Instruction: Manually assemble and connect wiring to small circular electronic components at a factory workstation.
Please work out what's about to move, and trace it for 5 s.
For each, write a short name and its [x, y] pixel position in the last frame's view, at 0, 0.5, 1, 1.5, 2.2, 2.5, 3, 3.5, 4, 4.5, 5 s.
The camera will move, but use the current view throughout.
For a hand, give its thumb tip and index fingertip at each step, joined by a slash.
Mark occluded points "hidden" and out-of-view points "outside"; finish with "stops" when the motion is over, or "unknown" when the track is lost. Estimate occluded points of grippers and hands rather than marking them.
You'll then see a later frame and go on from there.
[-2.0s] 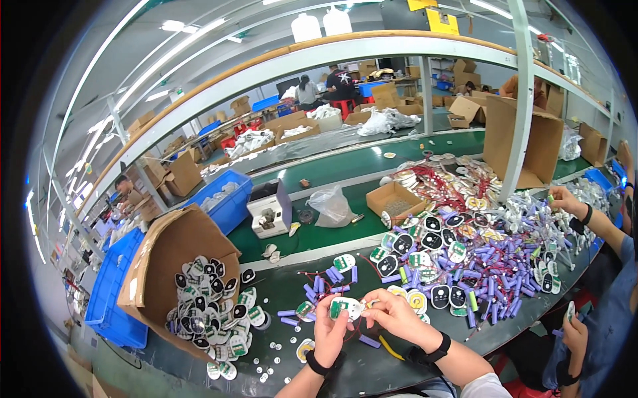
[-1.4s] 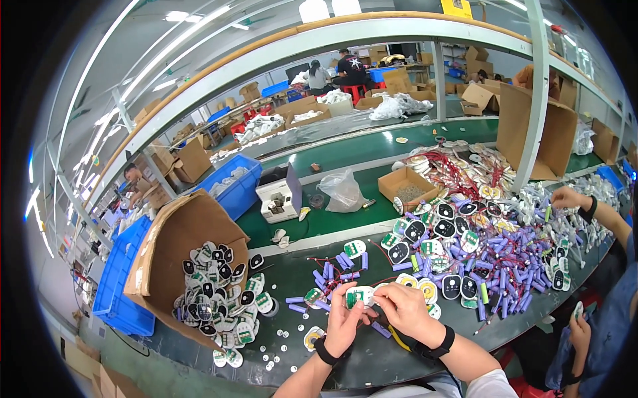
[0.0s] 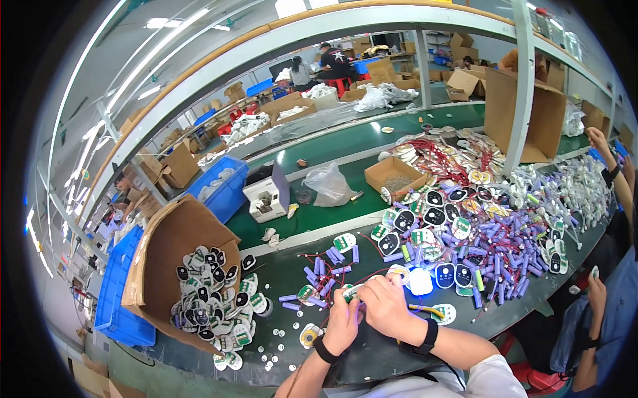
white disc with green circuit board: [352, 294] [339, 287] [346, 286] [395, 271] hidden hidden hidden hidden hidden hidden hidden
white LED disc with yellow ring and red wire: [420, 282] [419, 280] [419, 279] [420, 310] [558, 166] [562, 175] [556, 165] stops
purple battery with lead: hidden [368, 305] [383, 322] hidden hidden hidden hidden hidden hidden hidden hidden
white disc with green circuit board: hidden hidden hidden hidden hidden hidden [348, 293] [348, 293] [344, 280] [292, 267] [342, 279]
white LED disc with yellow ring and red wire: hidden [376, 285] [376, 285] [376, 285] [376, 285] [376, 285] [376, 285] [376, 285] [376, 285] [354, 302] [362, 317]
left hand: [358, 298]/[352, 293] [336, 290]/[340, 282] [342, 289]/[348, 282] [385, 277]/[390, 266] [352, 297]/[358, 288] [348, 295]/[351, 286] [352, 301]/[348, 289] [340, 295]/[336, 284] [351, 287]/[341, 275] [302, 262]/[278, 237] [340, 277]/[343, 262]
right hand: [362, 301]/[361, 293] [403, 282]/[401, 276] [419, 256]/[422, 271] [415, 286]/[413, 294] [565, 152]/[564, 158] [569, 161]/[567, 165] [552, 195]/[553, 195] [400, 294]/[401, 285] [402, 289]/[396, 280] [453, 265]/[456, 262] [475, 273]/[471, 262]

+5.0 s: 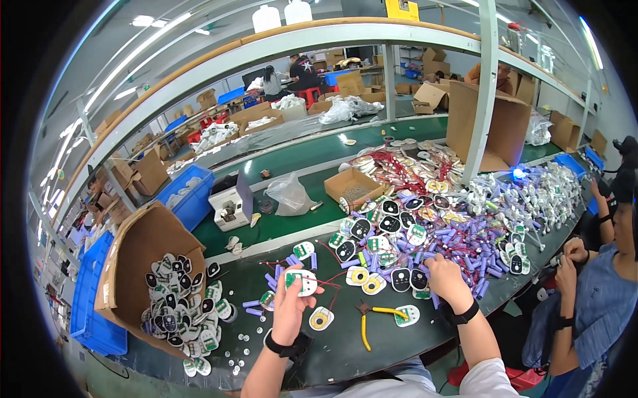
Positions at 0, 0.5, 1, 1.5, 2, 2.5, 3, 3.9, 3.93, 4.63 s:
white disc with green circuit board: [300, 283] [320, 291] [320, 296] [326, 299] [323, 294] [322, 291] [323, 291] [321, 292] [321, 291] [317, 287]
green battery with lead: hidden [399, 273] hidden hidden hidden hidden hidden hidden hidden [339, 303]
left hand: [298, 280]/[301, 266] [318, 290]/[326, 285] [322, 291]/[328, 293] [332, 300]/[332, 294] [331, 303]/[335, 296] [325, 297]/[325, 278] [327, 296]/[320, 278] [326, 300]/[319, 281] [326, 300]/[319, 281] [313, 293]/[316, 285]
right hand: [434, 277]/[430, 266] [399, 265]/[387, 253] [333, 294]/[331, 287] [332, 298]/[329, 294] [327, 303]/[325, 297] [336, 295]/[336, 289] [335, 297]/[337, 292] [333, 301]/[334, 295] [333, 301]/[334, 295] [336, 293]/[340, 288]

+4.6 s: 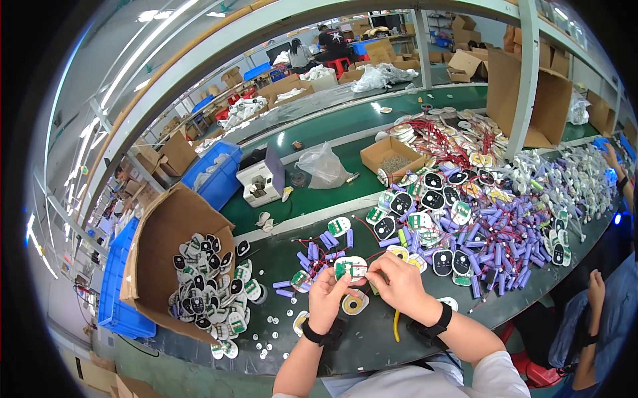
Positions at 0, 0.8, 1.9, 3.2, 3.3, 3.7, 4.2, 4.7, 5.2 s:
white disc with green circuit board: [351, 270] [345, 265] [319, 264] [350, 270] [341, 269] [516, 163] hidden hidden hidden
white LED disc with yellow ring and red wire: [354, 302] [354, 302] [365, 277] [385, 298] [387, 300] [503, 267] [564, 154] [564, 154] hidden
green battery with lead: [375, 288] hidden [343, 297] [377, 308] hidden hidden hidden hidden hidden
yellow-handled cutting pliers: [398, 318] [398, 318] [398, 318] [398, 318] [398, 318] [398, 318] [398, 318] [398, 318] [385, 302]
left hand: [347, 276]/[350, 267] [341, 273]/[345, 264] [314, 272]/[318, 263] [336, 278]/[341, 266] [329, 279]/[335, 269] [330, 271]/[338, 262] [336, 270]/[342, 262] [355, 282]/[359, 275] [362, 285]/[365, 279]
right hand: [371, 277]/[376, 272] [367, 282]/[371, 279] [375, 288]/[367, 274] [357, 290]/[356, 290] [360, 281]/[362, 291] [533, 168]/[530, 180] [581, 180]/[578, 183] [433, 303]/[442, 292] [408, 285]/[414, 277]

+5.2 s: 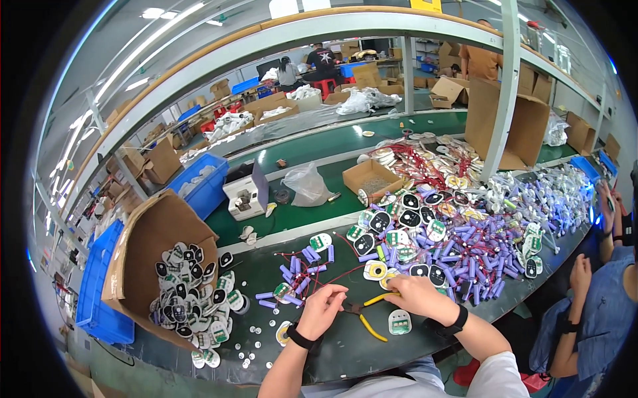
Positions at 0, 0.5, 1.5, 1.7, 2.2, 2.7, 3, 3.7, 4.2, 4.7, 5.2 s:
white LED disc with yellow ring and red wire: [285, 333] [285, 333] [298, 329] [317, 319] [344, 318] stops
white LED disc with yellow ring and red wire: [375, 270] [375, 270] [383, 265] [397, 239] [402, 243] stops
white disc with green circuit board: hidden hidden hidden hidden hidden hidden hidden [228, 281] [275, 289] [283, 287] [286, 289]
purple battery with lead: hidden hidden hidden hidden hidden hidden [310, 304] [310, 304] [307, 305] [332, 307] [374, 279]
white disc with green circuit board: [284, 293] [284, 293] [284, 293] [284, 293] [284, 293] [285, 292] [295, 290] [297, 298] stops
left hand: [343, 296]/[346, 290] [294, 287]/[290, 281] [308, 305]/[304, 286] [315, 305]/[316, 287] [343, 300]/[344, 283] [291, 296]/[283, 285] [301, 294]/[296, 283] [249, 301]/[238, 295] [259, 299]/[266, 282] [275, 297]/[275, 287] [271, 283]/[269, 279]
right hand: [388, 297]/[393, 289] [372, 326]/[365, 302] [383, 271]/[383, 259] [400, 255]/[400, 244] [381, 269]/[385, 266] [412, 302]/[420, 289] [407, 308]/[410, 288] [378, 286]/[387, 279] [316, 304]/[312, 298] [330, 314]/[322, 304] [368, 283]/[368, 279]

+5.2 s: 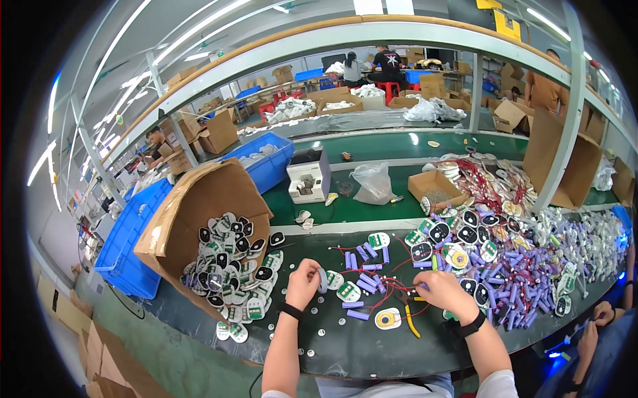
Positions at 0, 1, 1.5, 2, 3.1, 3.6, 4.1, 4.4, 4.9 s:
white disc with green circuit board: [333, 281] hidden hidden [388, 268] [383, 277] [391, 281] [387, 286] [387, 284] [388, 280]
purple battery with lead: [423, 287] [421, 255] [420, 238] [413, 287] [413, 298] hidden hidden hidden hidden
left hand: [319, 272]/[318, 268] [324, 281]/[326, 270] [329, 264]/[331, 255] [390, 282]/[396, 278] [384, 285]/[379, 264] [395, 292]/[386, 265] [379, 281]/[389, 285] [379, 281]/[385, 281] [385, 287]/[383, 265]
right hand: [416, 289]/[417, 286] [373, 277]/[377, 262] [413, 229]/[408, 218] [414, 278]/[409, 269] [413, 274]/[410, 273] [403, 285]/[400, 286] [396, 287]/[398, 285] [400, 290]/[403, 289] [401, 289]/[402, 287]

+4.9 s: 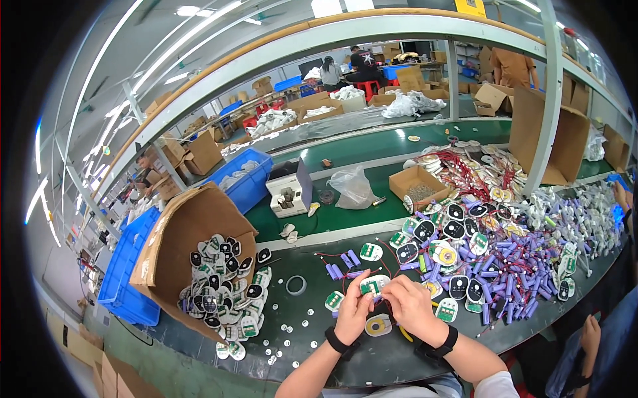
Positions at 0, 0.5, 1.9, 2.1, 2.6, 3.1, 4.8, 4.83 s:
white disc with green circuit board: [375, 287] [376, 289] [377, 289] [376, 288] [375, 289] [375, 289] [360, 276] [360, 275]
left hand: [372, 294]/[368, 272] [377, 296]/[372, 271] [380, 298]/[376, 278] [380, 298]/[376, 278] [379, 299]/[374, 279] [378, 298]/[376, 279] [357, 284]/[362, 276] [357, 284]/[362, 275]
right hand: [389, 295]/[389, 293] [388, 295]/[388, 295] [390, 295]/[393, 293] [389, 296]/[392, 295] [388, 300]/[390, 296] [384, 304]/[389, 295] [377, 300]/[379, 297] [377, 299]/[380, 297]

